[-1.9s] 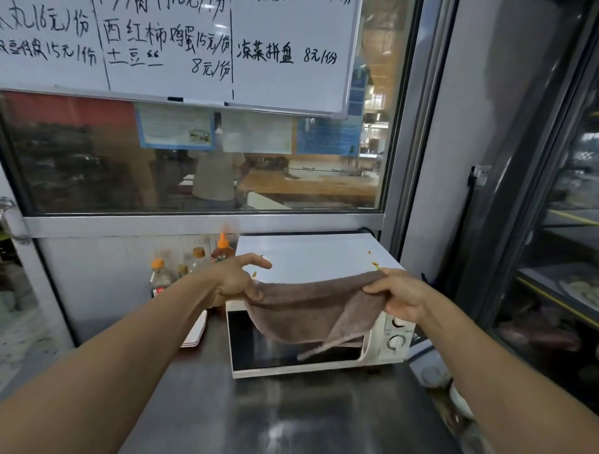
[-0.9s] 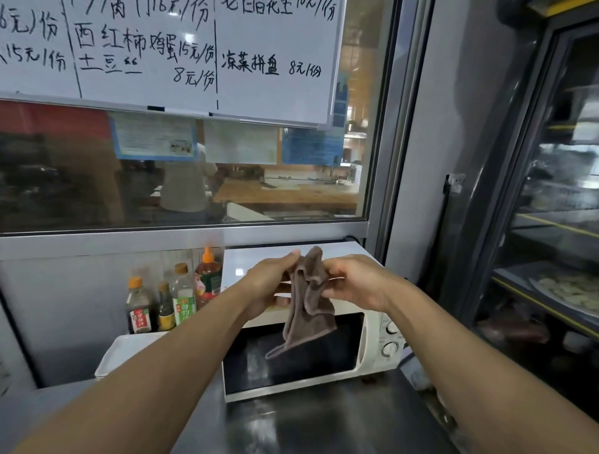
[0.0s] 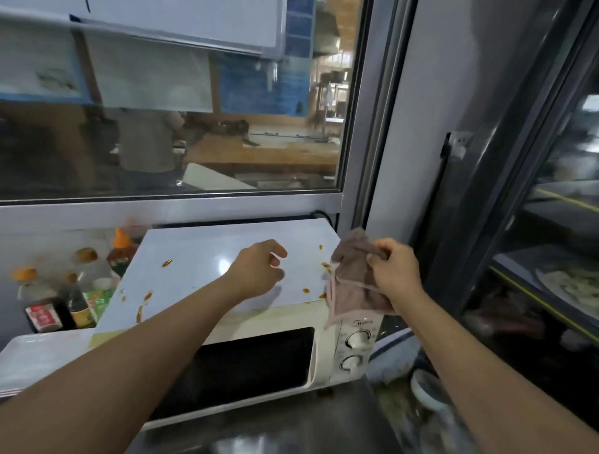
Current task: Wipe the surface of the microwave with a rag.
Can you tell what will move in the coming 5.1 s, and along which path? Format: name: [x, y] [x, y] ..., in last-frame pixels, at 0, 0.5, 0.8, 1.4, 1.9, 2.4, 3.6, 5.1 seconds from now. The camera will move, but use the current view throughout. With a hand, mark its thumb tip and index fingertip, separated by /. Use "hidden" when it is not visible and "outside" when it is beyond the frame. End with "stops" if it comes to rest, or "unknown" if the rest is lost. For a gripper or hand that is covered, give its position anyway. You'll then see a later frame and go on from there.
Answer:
brown cleaning rag: [356, 279] [326, 280] [310, 247] [318, 269] [306, 229] [298, 231] [324, 237] [329, 308]
left hand: [281, 270]/[285, 255] [282, 268]/[287, 254] [283, 259]/[288, 249] [272, 252]/[281, 236] [270, 236]/[270, 225] [257, 238]/[255, 228] [294, 244]/[298, 232] [262, 299]/[271, 279]
right hand: [369, 251]/[362, 247] [322, 287]/[327, 263] [309, 252]/[309, 234] [314, 261]/[322, 244] [302, 222]/[307, 214] [300, 222]/[298, 216] [325, 230]/[322, 227] [333, 326]/[323, 288]

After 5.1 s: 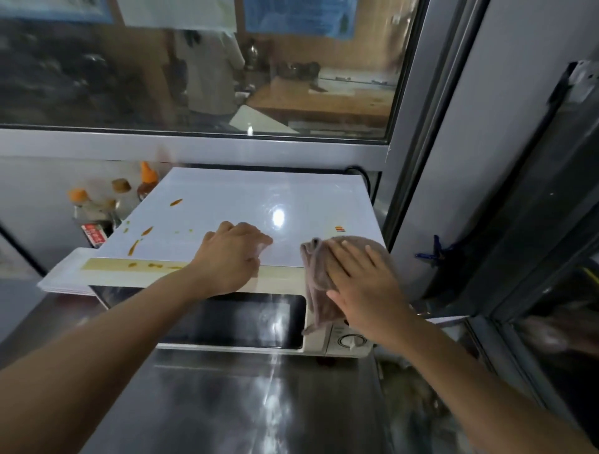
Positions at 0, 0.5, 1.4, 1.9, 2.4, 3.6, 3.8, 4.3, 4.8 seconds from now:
brown cleaning rag: [328, 279] [342, 279] [273, 272] [261, 273] [123, 268] [152, 221] [164, 207] [156, 216] [179, 190]
left hand: [253, 255]/[269, 236] [232, 250]/[249, 236] [222, 276]/[225, 233] [114, 257]/[117, 233] [80, 263]/[91, 233] [94, 207]/[104, 185] [105, 208]/[115, 183] [118, 201]/[122, 174] [153, 190]/[151, 170]
right hand: [328, 300]/[325, 255] [341, 293]/[348, 258] [263, 285]/[277, 252] [251, 288]/[262, 249] [116, 286]/[127, 244] [136, 201]/[146, 198] [149, 190]/[156, 187] [146, 198]/[146, 190] [169, 174]/[170, 170]

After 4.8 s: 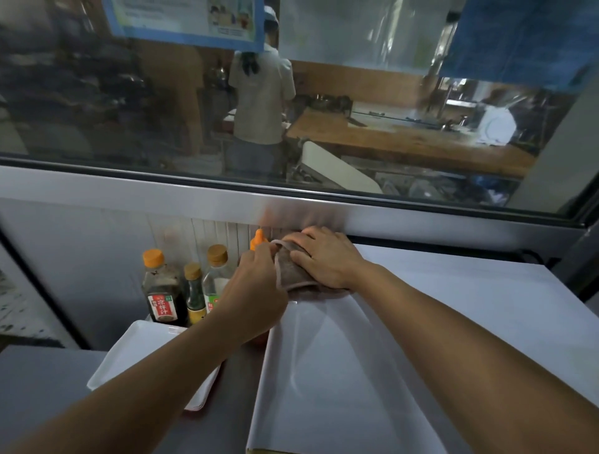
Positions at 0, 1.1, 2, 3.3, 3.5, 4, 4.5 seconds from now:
brown cleaning rag: [299, 269] [479, 284] [478, 312] [570, 449] [499, 357] [464, 398] [392, 290]
left hand: [285, 279]/[279, 248] [311, 272]/[323, 249] [305, 285]/[310, 266] [366, 314]/[376, 287] [369, 316]/[375, 289] [355, 326]/[364, 293] [329, 323]/[339, 294]
right hand: [292, 249]/[285, 239] [476, 276]/[474, 250] [479, 305]/[477, 278] outside/[522, 371] [495, 349]/[475, 300] [455, 406]/[423, 339] [386, 287]/[380, 256]

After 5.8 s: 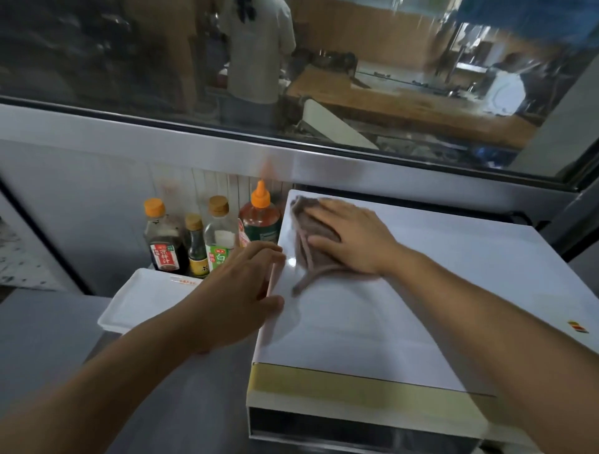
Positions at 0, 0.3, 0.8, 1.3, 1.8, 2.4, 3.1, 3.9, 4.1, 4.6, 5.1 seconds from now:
brown cleaning rag: [316, 239] [312, 272] [307, 217] [291, 312] [300, 386] [292, 387] [589, 436] outside outside outside outside
left hand: [287, 294]/[294, 250] [287, 300]/[292, 260] [286, 305]/[290, 267] [239, 329]/[249, 302] [238, 366]/[269, 316] [246, 387]/[276, 321] [449, 416]/[475, 359] outside/[562, 403] outside/[555, 400] [493, 441]/[557, 400] [556, 424]/[585, 408]
right hand: [308, 236]/[305, 204] [306, 272]/[298, 232] [302, 207]/[299, 187] [286, 307]/[274, 265] [306, 428]/[296, 361] [299, 424]/[285, 361] outside/[573, 398] outside outside outside outside

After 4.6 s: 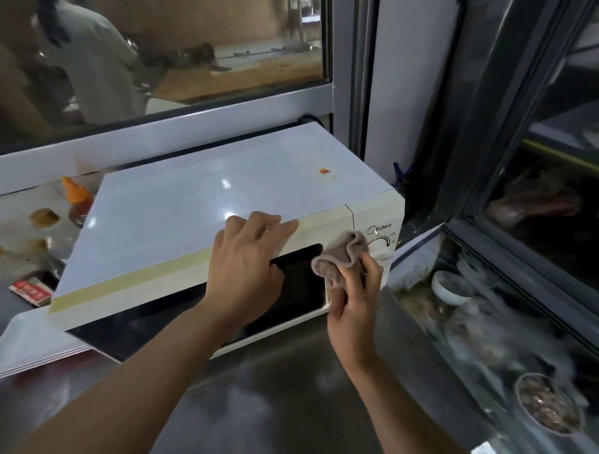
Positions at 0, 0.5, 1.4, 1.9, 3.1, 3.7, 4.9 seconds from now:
brown cleaning rag: [341, 258] [349, 222] [396, 244] [395, 237] [392, 258] [373, 276] [349, 286]
left hand: [264, 265]/[290, 218] [295, 233]/[312, 215] stops
right hand: [343, 280]/[336, 257] [343, 247]/[350, 210] [406, 234]/[411, 222] [397, 251]/[395, 238] [398, 250]/[403, 245] [380, 269]/[377, 265] [348, 292]/[347, 280]

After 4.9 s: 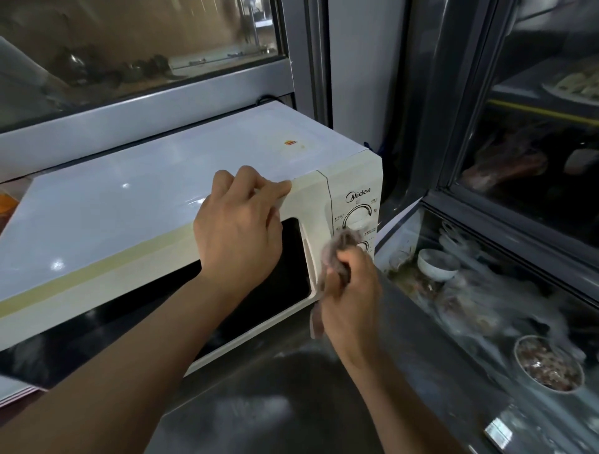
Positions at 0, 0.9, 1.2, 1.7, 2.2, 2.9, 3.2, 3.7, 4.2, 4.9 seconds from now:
brown cleaning rag: [334, 265] [328, 309] [329, 282] [332, 291] [366, 253] [327, 314] [366, 291] [332, 308] [326, 246] [319, 249]
left hand: [264, 207]/[280, 188] [267, 203]/[279, 185] [264, 202]/[277, 186] [265, 205]/[279, 185] [265, 207]/[278, 186] [262, 209]/[278, 186] [263, 207]/[278, 187] [264, 209]/[280, 188] [238, 210]/[262, 166] [225, 238]/[252, 198]
right hand: [333, 271]/[331, 258] [336, 296]/[325, 287] [344, 267]/[345, 236] [345, 286]/[352, 257] [378, 241]/[375, 226] [342, 290]/[341, 283] [377, 271]/[377, 260] [349, 291]/[348, 283] [320, 231]/[331, 219] [307, 254]/[322, 244]

